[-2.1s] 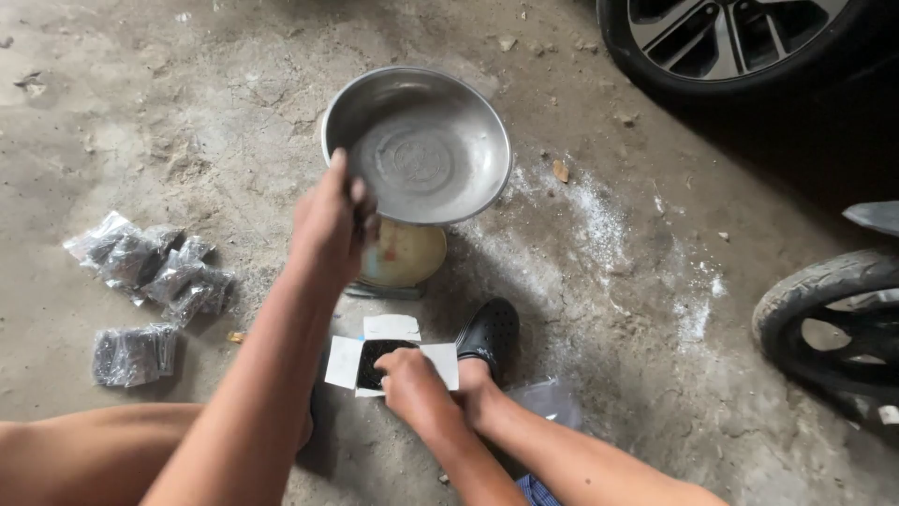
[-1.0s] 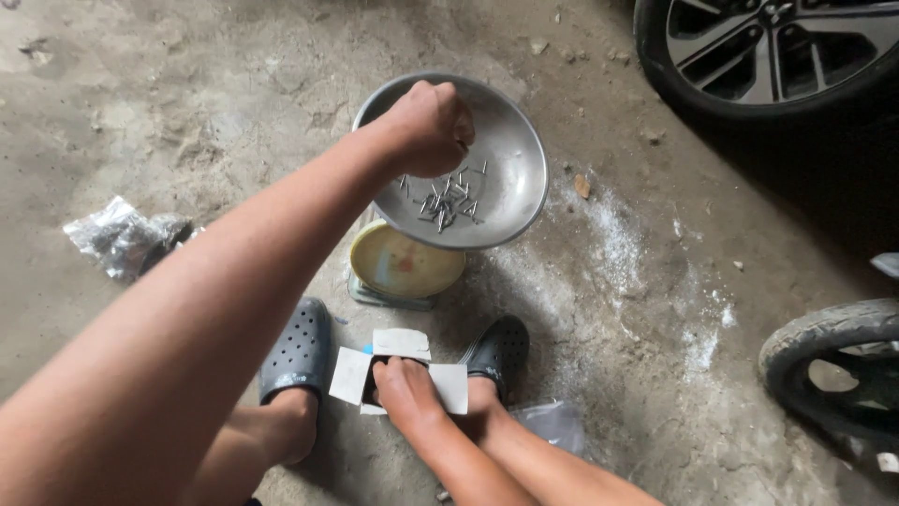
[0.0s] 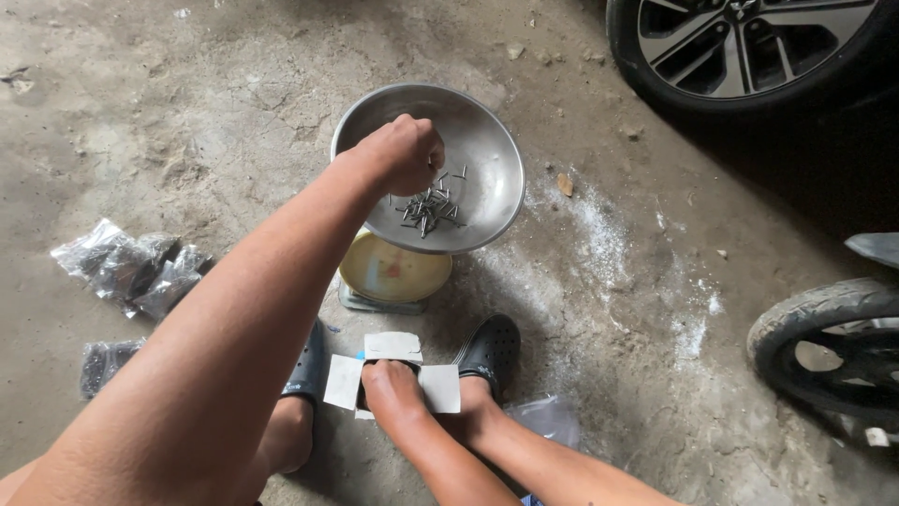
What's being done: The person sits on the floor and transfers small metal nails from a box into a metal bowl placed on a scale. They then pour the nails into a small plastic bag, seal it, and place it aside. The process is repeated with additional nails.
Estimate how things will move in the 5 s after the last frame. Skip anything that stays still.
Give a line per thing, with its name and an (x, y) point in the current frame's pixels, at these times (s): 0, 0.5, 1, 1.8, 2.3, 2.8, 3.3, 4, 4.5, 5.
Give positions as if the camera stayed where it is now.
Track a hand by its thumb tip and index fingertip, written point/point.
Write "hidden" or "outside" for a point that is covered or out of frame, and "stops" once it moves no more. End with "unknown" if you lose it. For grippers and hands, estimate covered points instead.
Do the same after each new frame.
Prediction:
handful of small metal nails: hidden hidden hidden (388, 389) (391, 398) (417, 382) (453, 194) (433, 191) (420, 198) (420, 198)
left hand: (420, 162)/(438, 176) (430, 165)/(451, 184) (404, 181)/(415, 172) (370, 190)/(385, 183) (363, 196)/(382, 184) (401, 227)/(413, 224) (428, 165)/(447, 169) (407, 186)/(406, 176) (412, 178)/(411, 166) (396, 181)/(424, 166)
right hand: (386, 383)/(377, 386) (389, 372)/(379, 372) (376, 390)/(379, 385) (393, 395)/(392, 377) (396, 391)/(389, 384) (405, 338)/(410, 366) (458, 180)/(451, 181) (453, 197)/(439, 187) (448, 194)/(437, 182) (405, 381)/(394, 390)

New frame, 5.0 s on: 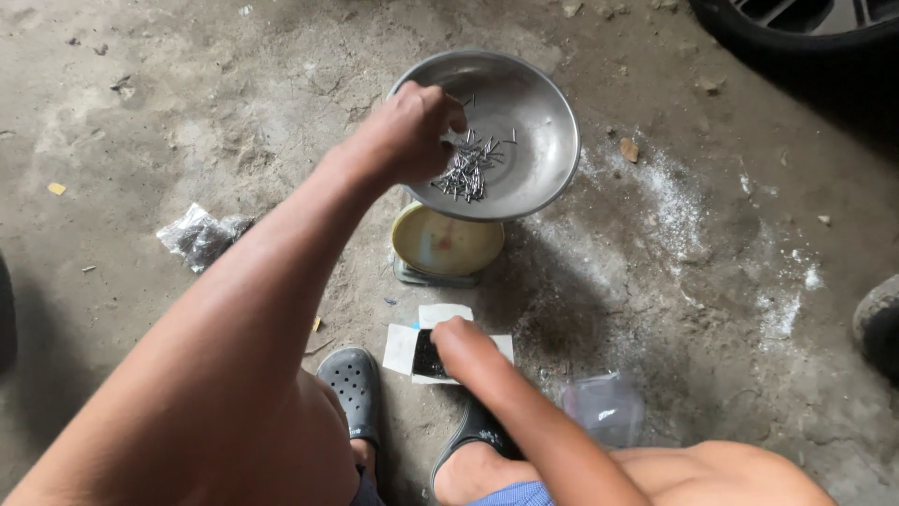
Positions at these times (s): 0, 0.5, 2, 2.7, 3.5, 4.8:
left hand: (441, 149)/(469, 132) (409, 130)/(401, 146) (375, 147)/(386, 156) (354, 152)/(368, 137) (445, 248)/(436, 271) (445, 358)/(450, 361)
right hand: (459, 349)/(448, 358) (453, 360)/(442, 360) (479, 333)/(479, 323) (515, 136)/(516, 125) (602, 418)/(604, 409) (587, 444)/(594, 434)

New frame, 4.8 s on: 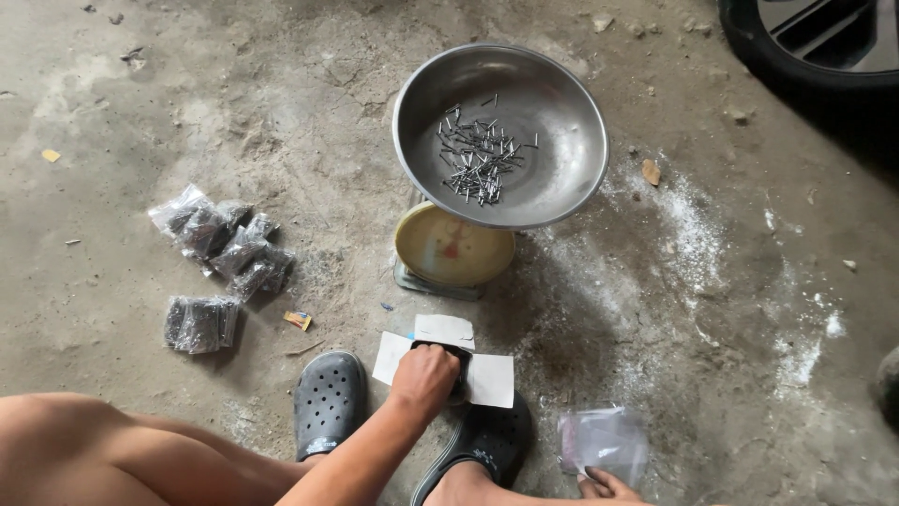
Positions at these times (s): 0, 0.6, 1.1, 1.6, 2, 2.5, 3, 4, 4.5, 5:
left hand: (436, 370)/(441, 374) (440, 378)/(446, 379) (421, 381)/(441, 381) (460, 193)/(471, 195) (455, 107)/(491, 124) (399, 216)/(417, 203) (432, 355)/(442, 346) (431, 371)/(439, 359) stops
right hand: (580, 478)/(588, 468) (566, 481)/(575, 468) (563, 463)/(569, 453) (590, 464)/(598, 455) (590, 473)/(594, 462) (581, 466)/(586, 456) (687, 286)/(696, 258) unknown

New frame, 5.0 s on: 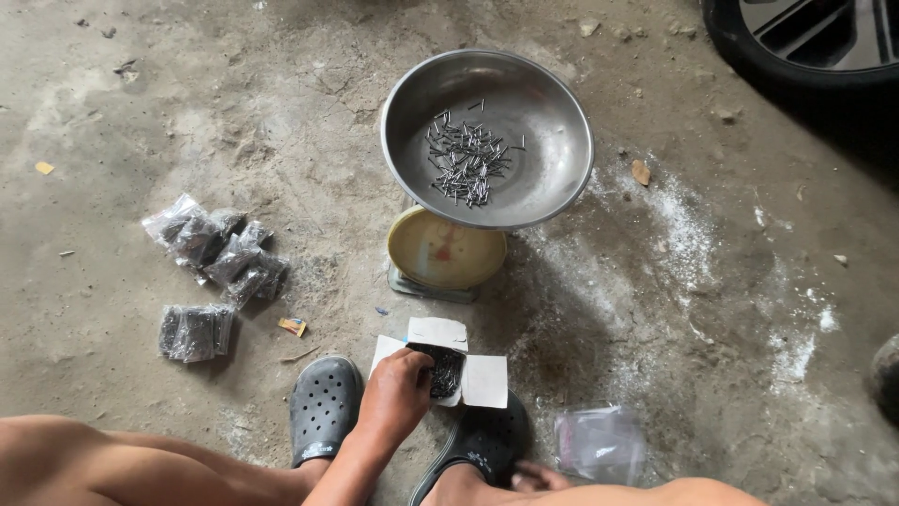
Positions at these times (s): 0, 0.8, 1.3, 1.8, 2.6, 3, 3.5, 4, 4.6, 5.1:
left hand: (426, 375)/(431, 361) (429, 373)/(434, 361) (429, 371)/(434, 359) (428, 370)/(435, 359) (430, 372)/(435, 359) (429, 371)/(434, 360) (425, 382)/(433, 379) (429, 374)/(429, 376) (430, 374)/(424, 373) (429, 376)/(425, 366)
right hand: (523, 468)/(525, 452) (564, 179)/(563, 181) (558, 188)/(553, 186) (557, 185)/(561, 181) (566, 188)/(587, 188) (570, 190)/(588, 188) (614, 298)/(612, 285) (654, 479)/(662, 474) (612, 454)/(630, 448) (609, 458)/(629, 457)

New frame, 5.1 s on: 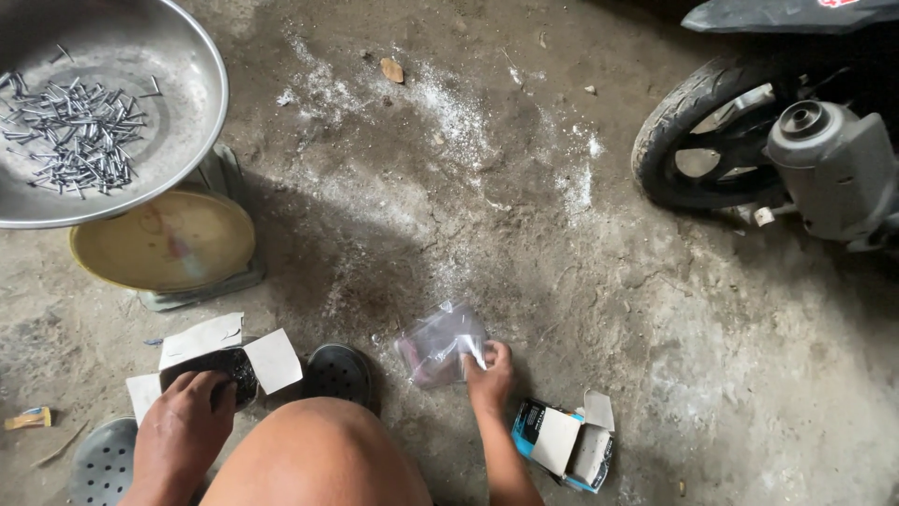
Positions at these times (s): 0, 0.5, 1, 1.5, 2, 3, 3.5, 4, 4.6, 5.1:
small clear plastic zip bag: (449, 342) (453, 340) (506, 343) (144, 52) outside outside outside outside outside outside
left hand: (230, 389)/(228, 379) (232, 387)/(230, 377) (225, 390)/(223, 372) outside outside outside outside outside outside outside
right hand: (468, 354)/(484, 345) (486, 349)/(484, 347) (509, 352)/(532, 334) (176, 83)/(178, 53) outside outside outside outside outside outside

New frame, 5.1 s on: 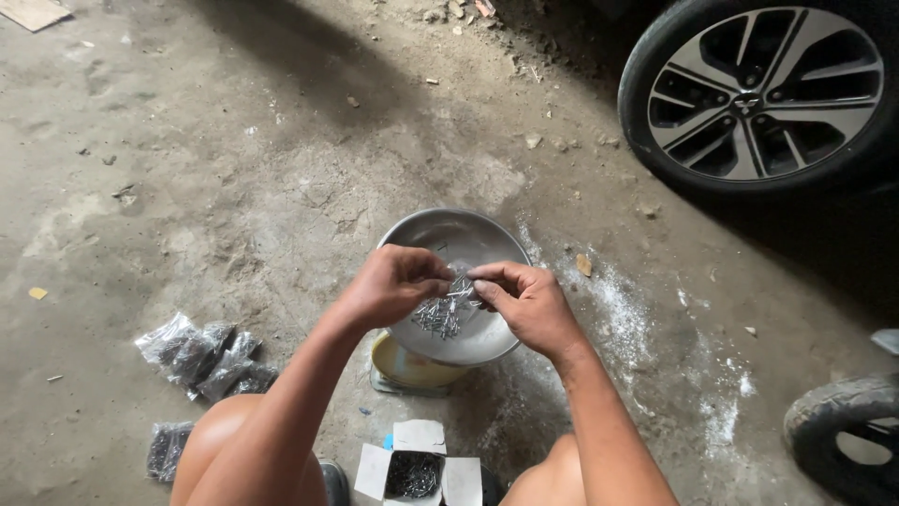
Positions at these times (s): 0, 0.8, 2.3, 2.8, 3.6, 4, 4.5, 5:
small clear plastic zip bag: (461, 285) (458, 260) (442, 274) (451, 274) (458, 267) (456, 267) (459, 261) (435, 246)
left hand: (447, 289)/(452, 284) (462, 255)/(450, 226) (418, 253)/(429, 252) (422, 258)/(428, 262) (446, 270)/(448, 278) (442, 266)/(449, 275) (436, 258)/(448, 254) (408, 236)/(421, 224)
right hand: (474, 286)/(468, 272) (467, 259)/(473, 276) (460, 333)/(447, 318) (482, 311)/(473, 293) (474, 261)/(464, 246) (472, 258)/(461, 245) (515, 237)/(509, 225) (471, 273)/(456, 260)

